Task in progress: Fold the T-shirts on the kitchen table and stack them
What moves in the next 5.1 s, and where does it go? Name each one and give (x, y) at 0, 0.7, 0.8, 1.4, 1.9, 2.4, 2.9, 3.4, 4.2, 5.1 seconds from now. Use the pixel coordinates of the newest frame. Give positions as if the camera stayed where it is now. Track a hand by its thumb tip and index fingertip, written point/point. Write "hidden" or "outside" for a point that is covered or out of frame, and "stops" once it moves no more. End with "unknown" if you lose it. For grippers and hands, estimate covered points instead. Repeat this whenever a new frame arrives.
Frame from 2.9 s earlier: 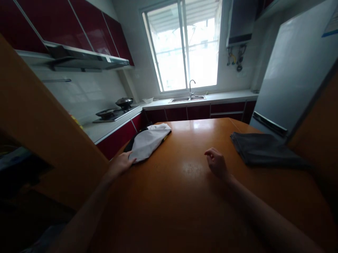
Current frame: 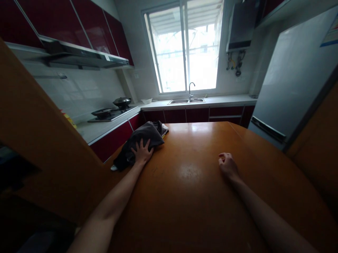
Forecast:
dark gray printed T-shirt: (144, 138) (144, 145) (144, 145) (145, 142) (146, 141) (149, 142) (174, 153) (183, 157) (198, 168) (188, 202)
left hand: (153, 148)/(150, 140) (186, 168)/(186, 160) (187, 168)/(187, 161) (147, 152)/(142, 146) (146, 153)/(143, 149) (157, 150)/(157, 145) (191, 171)/(194, 165) (182, 158)/(184, 151) (198, 182)/(199, 172) (171, 150)/(170, 150)
right hand: (221, 159)/(219, 157) (202, 169)/(205, 160) (202, 168)/(205, 160) unknown

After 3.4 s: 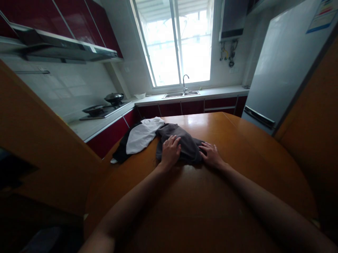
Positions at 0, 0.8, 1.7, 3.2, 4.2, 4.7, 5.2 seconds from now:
dark gray printed T-shirt: (181, 144) (195, 153) (187, 181) (193, 178) (192, 168) (192, 111) (191, 131)
left hand: (180, 146)/(182, 139) (196, 166)/(196, 157) (168, 140)/(168, 140) (161, 147)/(161, 150) (175, 148)/(177, 146) (171, 117)/(171, 116) (166, 139)/(165, 136)
right hand: (200, 151)/(198, 146) (226, 154)/(225, 155) (192, 172)/(192, 176) (202, 146)/(203, 147) (203, 149)/(200, 147) (208, 113)/(208, 113) (227, 137)/(231, 133)

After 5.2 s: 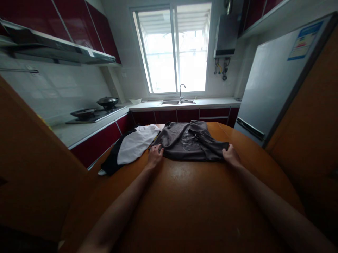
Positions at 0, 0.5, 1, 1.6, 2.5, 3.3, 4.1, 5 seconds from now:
dark gray printed T-shirt: (189, 142) (186, 143) (190, 157) (191, 156) (194, 146) (200, 164) (199, 167) (200, 173)
left hand: (162, 149)/(161, 145) (164, 153)/(165, 153) (156, 148)/(157, 143) (174, 148)/(169, 143) (175, 163)/(178, 154) (151, 184)/(155, 173) (142, 182)/(144, 175) (143, 210)/(147, 211)
right hand: (224, 149)/(227, 145) (219, 155)/(220, 155) (202, 160)/(201, 164) (212, 147)/(213, 144) unknown

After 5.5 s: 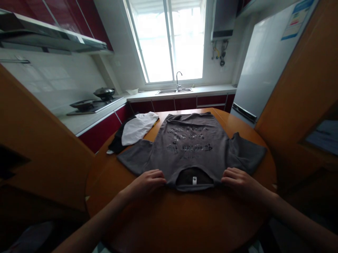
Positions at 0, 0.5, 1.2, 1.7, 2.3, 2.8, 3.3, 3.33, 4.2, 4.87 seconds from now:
dark gray printed T-shirt: (191, 148) (192, 147) (189, 144) (191, 145) (191, 145) (191, 145) (191, 148) (191, 148) (190, 156) (189, 154)
left hand: (163, 184)/(167, 185) (153, 156)/(155, 154) (188, 164)/(193, 162) (231, 206)/(244, 186) (210, 185)/(223, 171) (134, 159)/(135, 156) (137, 178)/(142, 174) (137, 178)/(143, 174) (139, 166)/(143, 158) (156, 126)/(158, 124)
right hand: (227, 182)/(224, 186) (250, 144)/(251, 142) (266, 146)/(269, 144) (230, 157)/(231, 147) (232, 153)/(235, 143) (212, 175)/(207, 166) (225, 192)/(224, 188) (225, 192)/(224, 189) (216, 177)/(213, 176) (216, 128)/(215, 129)

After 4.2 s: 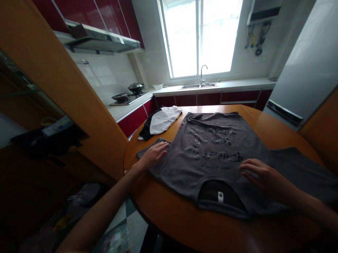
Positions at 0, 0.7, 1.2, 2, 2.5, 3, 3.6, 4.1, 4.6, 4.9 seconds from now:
left hand: (165, 152)/(168, 146) (180, 119)/(181, 117) (192, 113)/(192, 111) (185, 110)/(184, 110) (186, 112)/(184, 113) (185, 112)/(184, 110) (193, 116)/(191, 113) (198, 114)/(195, 111) (211, 131)/(210, 124) (204, 133)/(201, 128)
right hand: (244, 177)/(240, 176) (245, 126)/(244, 127) (238, 111)/(235, 111) (239, 107)/(239, 107) (240, 111)/(241, 111) (241, 110)/(242, 110) (231, 112)/(238, 109) (232, 110)/(237, 108) (225, 130)/(229, 123) (237, 135)/(242, 129)

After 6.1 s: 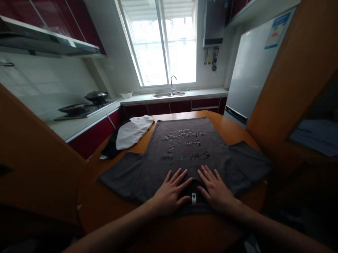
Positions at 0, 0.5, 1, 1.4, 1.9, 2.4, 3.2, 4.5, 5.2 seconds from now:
left hand: (189, 196)/(193, 176) (190, 189)/(194, 171) (213, 153)/(220, 150) (218, 156)/(224, 151) (232, 165)/(237, 164) (235, 178)/(244, 172) (218, 141)/(216, 134) (215, 157)/(217, 147) (211, 157)/(214, 144)
right hand: (198, 183)/(198, 168) (200, 193)/(199, 174) (220, 169)/(222, 158) (226, 167)/(226, 157) (266, 159)/(271, 156) (270, 159)/(274, 155) (225, 158)/(219, 154) (248, 181)/(246, 167) (251, 182)/(248, 168)

